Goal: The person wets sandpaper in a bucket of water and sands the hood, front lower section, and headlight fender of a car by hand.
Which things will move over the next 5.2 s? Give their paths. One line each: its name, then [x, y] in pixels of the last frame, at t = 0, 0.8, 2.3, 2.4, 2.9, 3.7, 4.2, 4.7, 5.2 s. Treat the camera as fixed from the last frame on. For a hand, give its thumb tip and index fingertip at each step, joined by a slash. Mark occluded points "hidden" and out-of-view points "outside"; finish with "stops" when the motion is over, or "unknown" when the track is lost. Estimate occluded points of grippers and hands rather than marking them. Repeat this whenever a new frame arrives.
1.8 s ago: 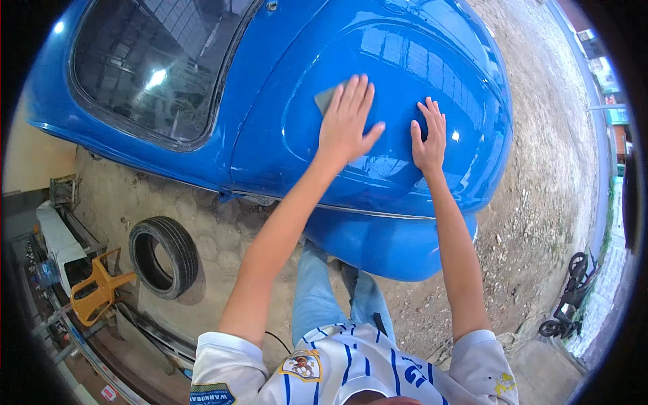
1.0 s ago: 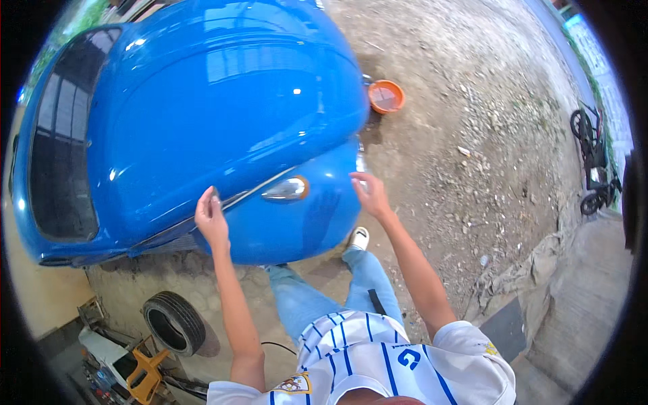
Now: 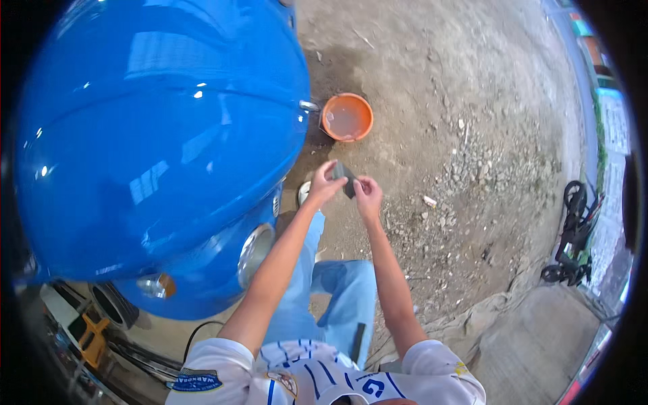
gray-green sandpaper sheet: [344, 178] hidden [167, 129] [114, 175] [45, 172] [42, 155] [41, 145] [41, 120] [40, 155]
left hand: [345, 178]/[339, 160] [337, 117]/[334, 113] [105, 189]/[94, 184] [83, 209]/[72, 203] [56, 221]/[48, 222] [52, 230]/[43, 223] [47, 235]/[43, 231] stops
right hand: [354, 178]/[354, 176] [343, 121]/[341, 120] [164, 127]/[168, 120] [112, 174]/[114, 166] [54, 186]/[44, 161] unknown

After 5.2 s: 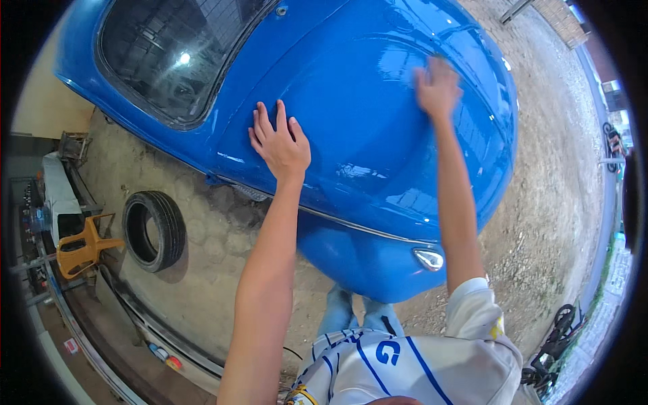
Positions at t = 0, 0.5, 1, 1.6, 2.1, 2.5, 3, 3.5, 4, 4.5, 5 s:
gray-green sandpaper sheet: [407, 65] [389, 93] [463, 136] [474, 145] [457, 137] [458, 132] [382, 48] [472, 109] [487, 121] [483, 149] [483, 216]
left hand: [292, 118]/[278, 101] [288, 117]/[275, 99] [308, 119]/[279, 102] [388, 150]/[365, 128] stops
right hand: [406, 71]/[420, 57] [380, 131]/[386, 103] [437, 147]/[457, 128] [450, 155]/[469, 137] [445, 156]/[462, 125] [444, 157]/[454, 129] [350, 76]/[355, 39] [448, 123]/[462, 98] [484, 126]/[496, 122] [491, 160]/[490, 157] [491, 219]/[489, 216]

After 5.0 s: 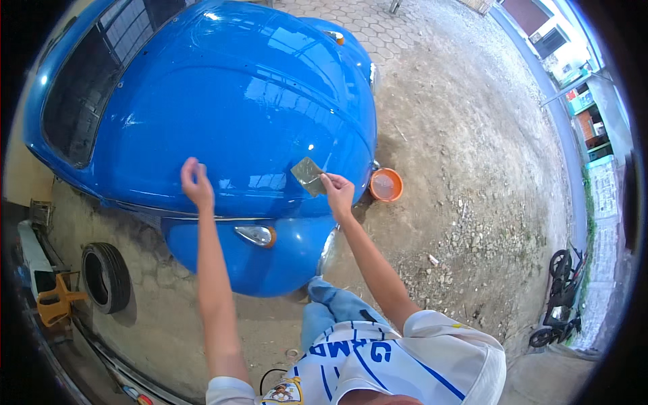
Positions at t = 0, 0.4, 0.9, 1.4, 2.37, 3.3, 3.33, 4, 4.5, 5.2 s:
gray-green sandpaper sheet: [310, 176] [341, 199] [412, 191] [414, 188] [396, 182] [379, 182] [377, 184] [268, 212] [173, 168] [139, 141]
left hand: [202, 164]/[196, 159] [348, 220]/[343, 197] [415, 206]/[410, 193] [417, 188]/[414, 182] [400, 184]/[391, 175] [373, 181]/[371, 177] [371, 182]/[369, 178] [252, 217]/[252, 213] [159, 166]/[141, 164] [161, 132]/[148, 124]
right hand: [322, 175]/[322, 174] [348, 193]/[351, 193] [413, 178]/[418, 179] [412, 175]/[420, 174] [404, 179]/[400, 175] [395, 193]/[385, 182] [393, 194]/[384, 182] [283, 217]/[283, 205] [191, 141]/[198, 123] [198, 146]/[200, 122]

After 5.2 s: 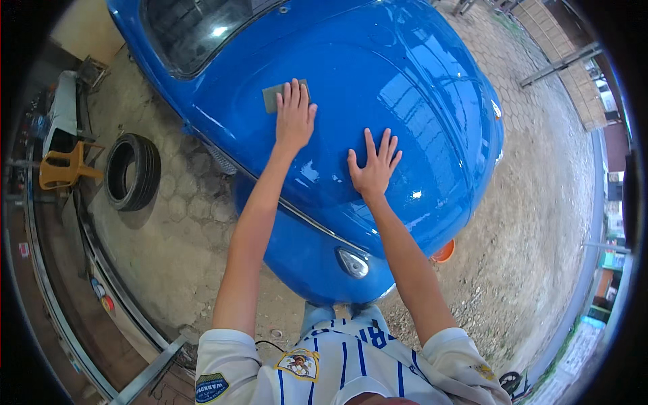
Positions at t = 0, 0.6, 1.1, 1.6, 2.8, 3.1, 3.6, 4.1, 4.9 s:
gray-green sandpaper sheet: [281, 96] [270, 111] [285, 126] [298, 69] [283, 98] [289, 92] [364, 118] [360, 165] hidden
left hand: [313, 103]/[300, 81] [306, 139]/[295, 106] [324, 156]/[311, 119] [322, 80]/[296, 57] [314, 111]/[297, 86] [333, 103]/[314, 79] [381, 133]/[378, 106] [374, 179]/[368, 153] [391, 102]/[368, 72]
right hand: [351, 152]/[368, 130] [353, 153]/[368, 130] [351, 152]/[368, 131] [420, 141]/[438, 130] [419, 142]/[438, 131] [421, 140]/[439, 129] [419, 139]/[438, 128] stops

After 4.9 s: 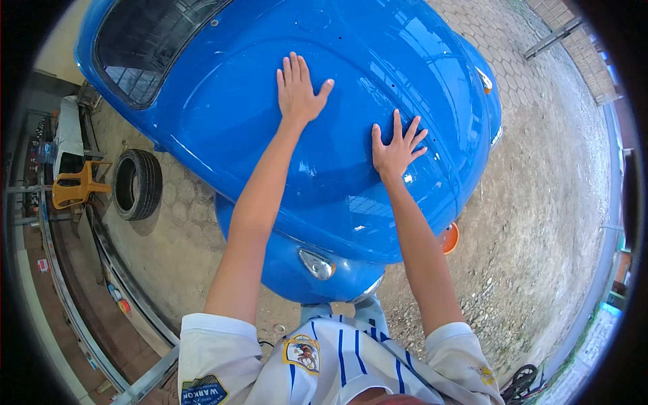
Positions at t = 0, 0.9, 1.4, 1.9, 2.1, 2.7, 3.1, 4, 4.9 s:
gray-green sandpaper sheet: hidden hidden hidden hidden hidden hidden hidden [301, 89] [357, 80]
left hand: [332, 89]/[301, 63] [276, 112]/[242, 92] [253, 120]/[224, 102] [232, 135]/[203, 125] [200, 100]/[172, 104] [282, 105]/[250, 87] [265, 97]/[238, 81] [287, 125]/[267, 108] unknown

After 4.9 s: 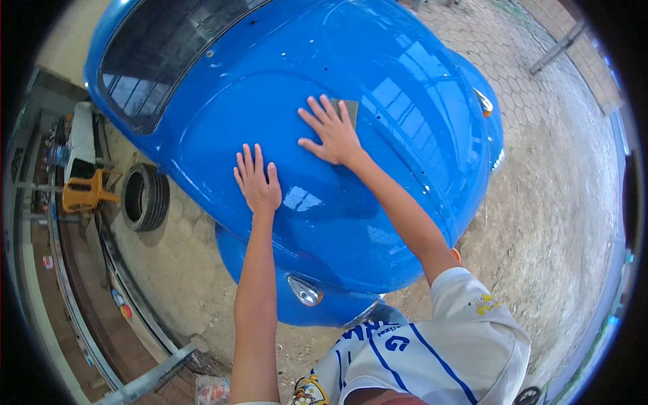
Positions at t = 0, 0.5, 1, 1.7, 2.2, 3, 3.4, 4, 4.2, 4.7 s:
gray-green sandpaper sheet: [344, 112] [333, 77] [356, 81] [398, 167] [320, 65] [360, 104] [379, 126] [361, 119] [340, 96] [415, 176]
right hand: [301, 137]/[303, 106] [287, 104]/[288, 78] [305, 83]/[315, 60] [396, 162]/[405, 139] [318, 72]/[326, 52] [345, 103]/[358, 83] [374, 137]/[389, 116] [360, 130]/[370, 106] [342, 108]/[347, 86] [413, 184]/[419, 164]

